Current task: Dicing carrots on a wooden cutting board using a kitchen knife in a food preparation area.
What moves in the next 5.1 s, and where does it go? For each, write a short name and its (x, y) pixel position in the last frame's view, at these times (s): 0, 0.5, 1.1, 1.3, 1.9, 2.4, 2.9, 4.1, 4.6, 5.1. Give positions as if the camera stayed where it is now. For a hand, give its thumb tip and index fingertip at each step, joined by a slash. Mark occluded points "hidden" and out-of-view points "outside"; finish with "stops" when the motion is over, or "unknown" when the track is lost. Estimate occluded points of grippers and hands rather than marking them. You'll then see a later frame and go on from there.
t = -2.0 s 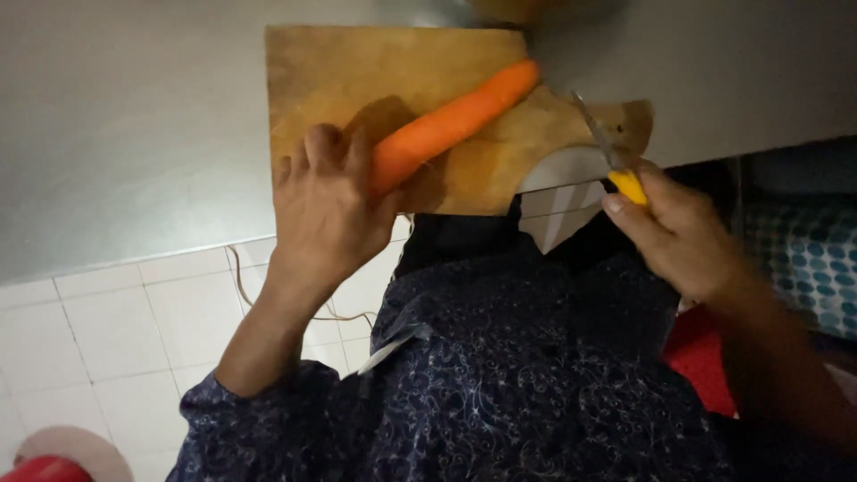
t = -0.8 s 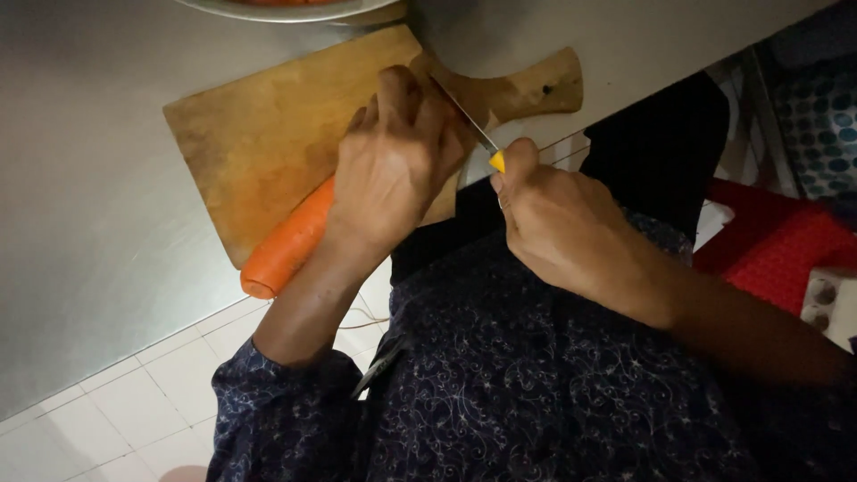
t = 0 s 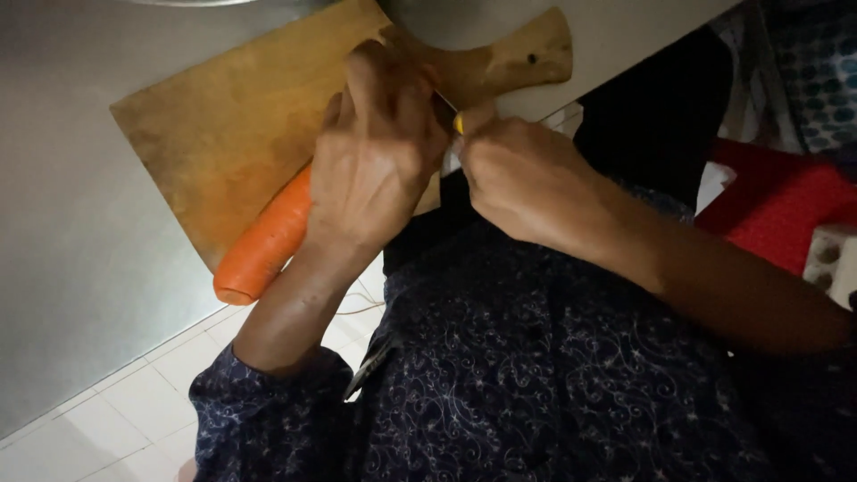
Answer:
yellow-handled kitchen knife: (450, 110) (524, 51) (499, 66) (498, 98) (422, 73) (419, 156) (408, 150) (411, 112) (460, 44) outside
long peeled carrot: (284, 222) (372, 125) (355, 152) (360, 147) (389, 102) (401, 98) (380, 124) hidden hidden hidden
short carrot chunk: hidden hidden hidden hidden hidden hidden hidden (365, 149) (301, 183) (263, 183)
left hand: (429, 105)/(418, 73) (430, 98)/(348, 34) (196, 174)/(196, 157) (212, 166)/(198, 157) (348, 182)/(322, 147) (389, 159)/(342, 126) (380, 157)/(337, 135) (393, 157)/(340, 154) (328, 192)/(286, 149) (267, 193)/(262, 157)
right hand: (482, 169)/(481, 184) (531, 96)/(551, 78) (505, 117)/(520, 99) (479, 173)/(510, 89) (435, 103)/(423, 43) (446, 207)/(466, 195) (431, 192)/(452, 174) (438, 131)/(463, 136) unknown

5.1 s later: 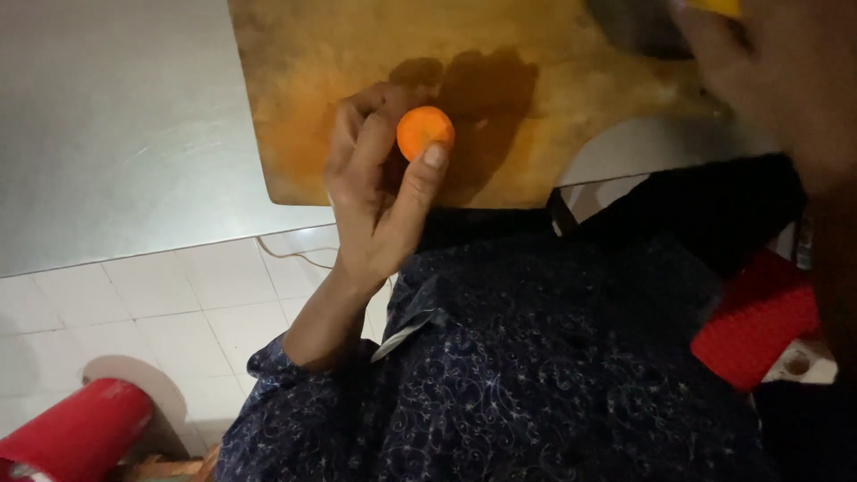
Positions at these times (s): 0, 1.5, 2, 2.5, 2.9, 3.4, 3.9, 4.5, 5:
yellow-handled kitchen knife: (712, 5) (494, 194) (493, 184) (492, 169) (535, 195) (549, 155) (539, 153) (540, 156) (531, 139)
short carrot chunk: (424, 134) (468, 111) (471, 114) (468, 111) (497, 127) (485, 106) (506, 93) (510, 96) (518, 86)
left hand: (434, 148)/(428, 106) (470, 131)/(442, 128) (473, 131)/(452, 119) (471, 125)/(450, 116) (523, 154)/(478, 117) (499, 142)/(493, 88) (497, 82)/(487, 62) (515, 99)/(499, 76) (522, 88)/(499, 76)
right hand: (677, 14)/outside (533, 229)/(572, 223) (533, 219)/(572, 213) (530, 206)/(568, 203) (571, 238)/(596, 226) (572, 196)/(590, 206) (554, 195)/(578, 201) (557, 199)/(591, 200) (560, 193)/(600, 191)

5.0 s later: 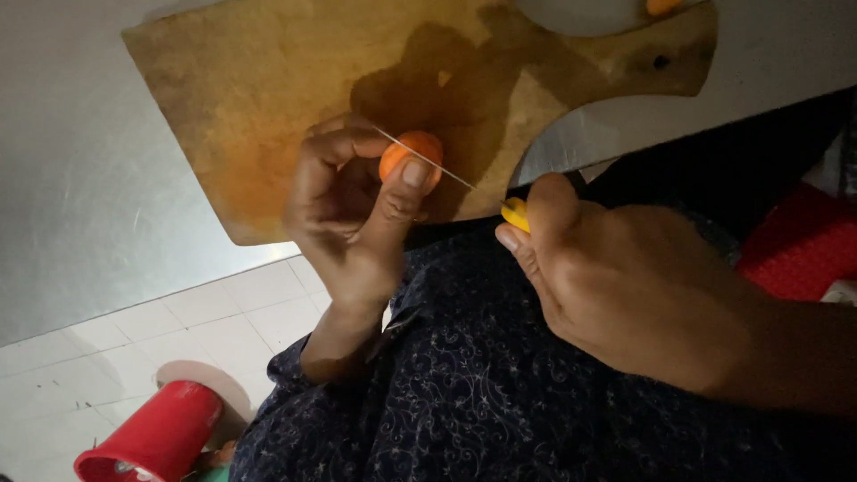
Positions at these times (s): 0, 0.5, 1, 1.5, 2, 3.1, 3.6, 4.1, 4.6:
yellow-handled kitchen knife: (466, 183) (458, 185) (448, 167) (478, 172) (474, 178) (485, 165) (475, 187) (459, 170) (474, 158)
short carrot chunk: (411, 161) (411, 169) (412, 170) (404, 175) (404, 177) (407, 174) (410, 176) (420, 181) (400, 184)
left hand: (414, 165)/(389, 152) (408, 172)/(387, 162) (406, 172)/(389, 160) (397, 174)/(382, 159) (403, 174)/(384, 168) (399, 177)/(385, 169) (405, 177)/(393, 185) (400, 179)/(387, 204) (387, 186)/(372, 180)
right hand: (506, 242)/(552, 234) (493, 232)/(545, 235) (482, 224)/(518, 201) (503, 213)/(530, 200) (502, 245)/(547, 228) (509, 235)/(546, 225) (505, 246)/(553, 223) (480, 217)/(517, 208) (495, 204)/(531, 203)

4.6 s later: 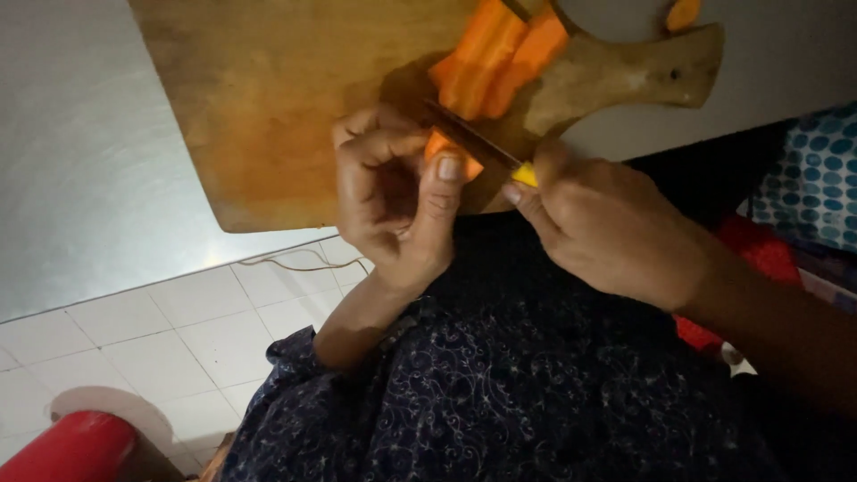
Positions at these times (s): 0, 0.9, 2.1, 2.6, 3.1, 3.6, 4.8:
yellow-handled kitchen knife: (487, 149) (490, 171) (491, 176) (507, 199) (491, 195) (503, 199) (562, 188)
short carrot chunk: (453, 154) (453, 155) (455, 156) (445, 154) (448, 158) (448, 165) (515, 185)
left hand: (440, 154)/(421, 149) (446, 157)/(436, 158) (446, 160)/(431, 150) (507, 159)/(478, 58) (507, 102)/(483, 107) (511, 230)/(572, 175) (304, 170)/(527, 206)
right hand: (509, 195)/(539, 197) (503, 218)/(557, 206) (510, 232)/(559, 214) (512, 228)/(555, 244) (499, 232)/(539, 220) (506, 231)/(543, 213) (555, 242)/(585, 224)

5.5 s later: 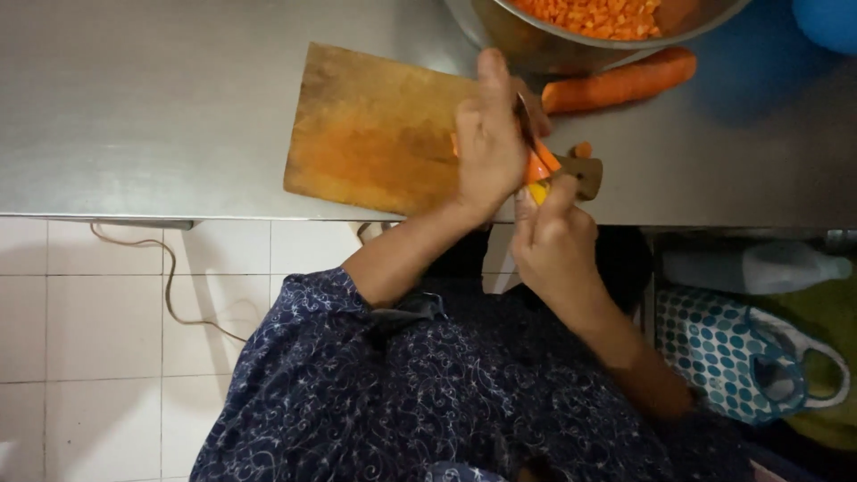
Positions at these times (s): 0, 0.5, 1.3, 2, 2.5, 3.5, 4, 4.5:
yellow-handled kitchen knife: (533, 167) (537, 160) (481, 167) (540, 128) (590, 126) (532, 177) (524, 195) (528, 198)
short carrot chunk: (540, 159) (522, 153) (505, 148) (477, 98) (495, 98) (477, 134) (508, 144) (516, 147)
left hand: (481, 54)/(540, 133) (541, 35)/(581, 139) (472, 40)/(504, 106) (485, 116)/(461, 78) (488, 114)/(491, 98) (458, 38)/(477, 103) (490, 40)/(512, 116) (493, 45)/(517, 120)
right hand: (522, 195)/(547, 194) (528, 208)/(533, 219) (469, 187)/(480, 195) (524, 157)/(532, 182) (558, 157)/(569, 167) (522, 200)/(516, 199) (547, 210)/(517, 221) (546, 213)/(522, 226)

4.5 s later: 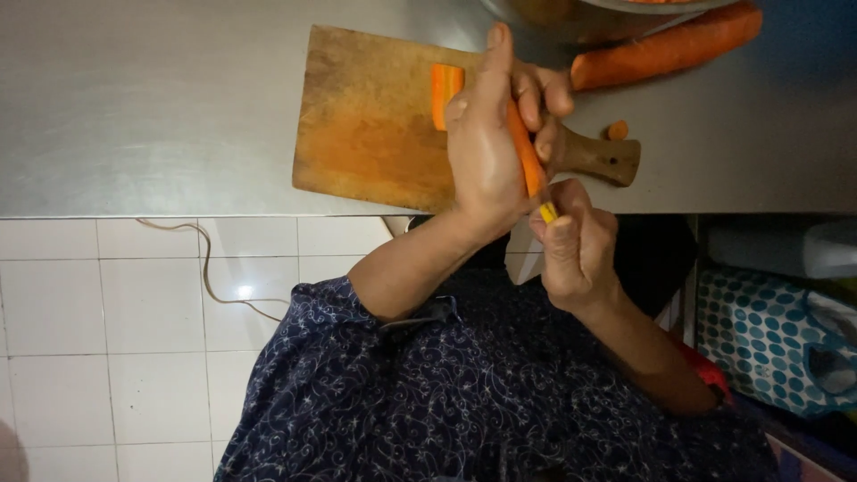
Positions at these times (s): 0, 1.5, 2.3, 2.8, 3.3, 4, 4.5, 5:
yellow-handled kitchen knife: (544, 201) (561, 195) (561, 195) (560, 221) (544, 243) (529, 189) (628, 196) (602, 174)
short carrot chunk: (526, 150) (554, 160) (561, 160) (545, 184) (528, 209) (487, 126) (514, 138) (523, 149)
left hand: (497, 30)/(528, 118) (483, 67)/(554, 139) (503, 75)/(562, 141) (516, 79)/(581, 219) (485, 122)/(554, 245) (409, 72)/(442, 107) (447, 60)/(515, 105) (501, 134)/(593, 62)
right hand: (563, 222)/(538, 229) (537, 190)/(549, 206) (531, 194)/(536, 168) (521, 233)/(533, 218) (512, 243)/(504, 219) (495, 234)/(506, 227) (561, 203)/(566, 189) (547, 181)/(560, 165)

